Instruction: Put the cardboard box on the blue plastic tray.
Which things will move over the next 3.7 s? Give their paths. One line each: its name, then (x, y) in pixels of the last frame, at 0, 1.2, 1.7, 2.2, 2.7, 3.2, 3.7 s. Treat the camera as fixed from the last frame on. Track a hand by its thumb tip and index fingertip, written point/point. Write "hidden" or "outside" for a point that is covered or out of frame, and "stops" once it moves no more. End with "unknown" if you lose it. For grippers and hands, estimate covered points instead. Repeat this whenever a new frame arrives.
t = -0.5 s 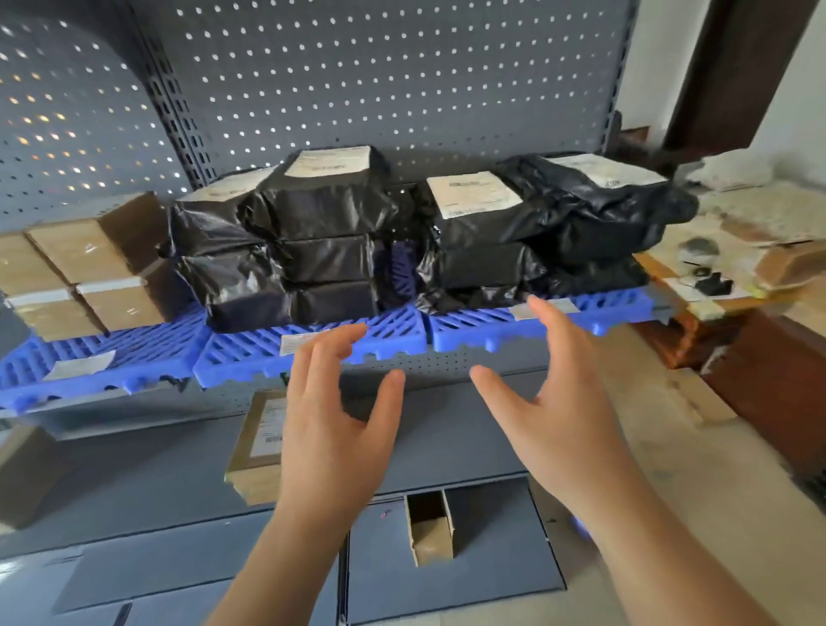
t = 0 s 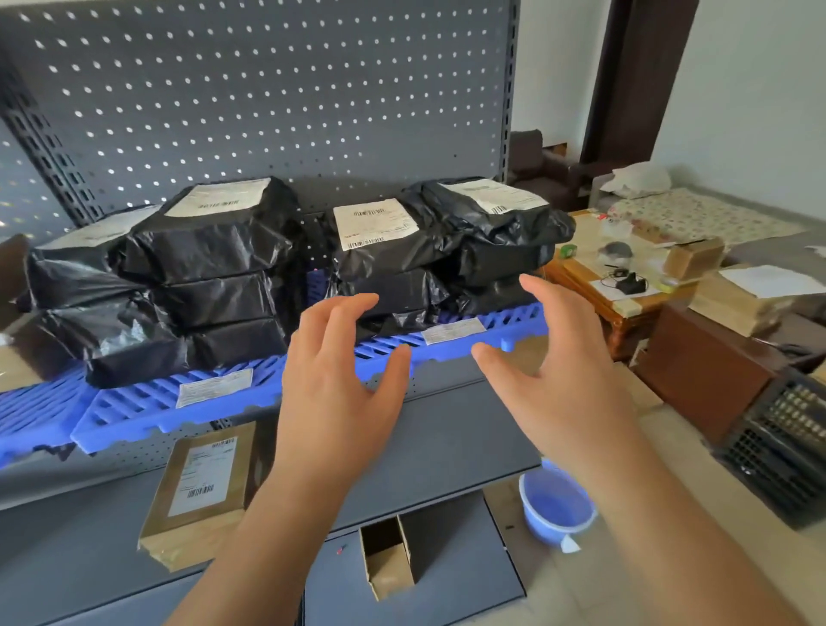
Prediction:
left hand: (400, 351)/(374, 302) (381, 205)/(349, 179) (326, 227)/(341, 221) (345, 234)/(354, 230) (341, 229)/(381, 243) (346, 217)/(370, 228) (324, 229)/(357, 231)
right hand: (482, 348)/(519, 278) (539, 157)/(529, 151) (529, 188)/(501, 196) (509, 199)/(485, 203) (491, 201)/(470, 204) (488, 199)/(476, 174) (515, 207)/(499, 196)

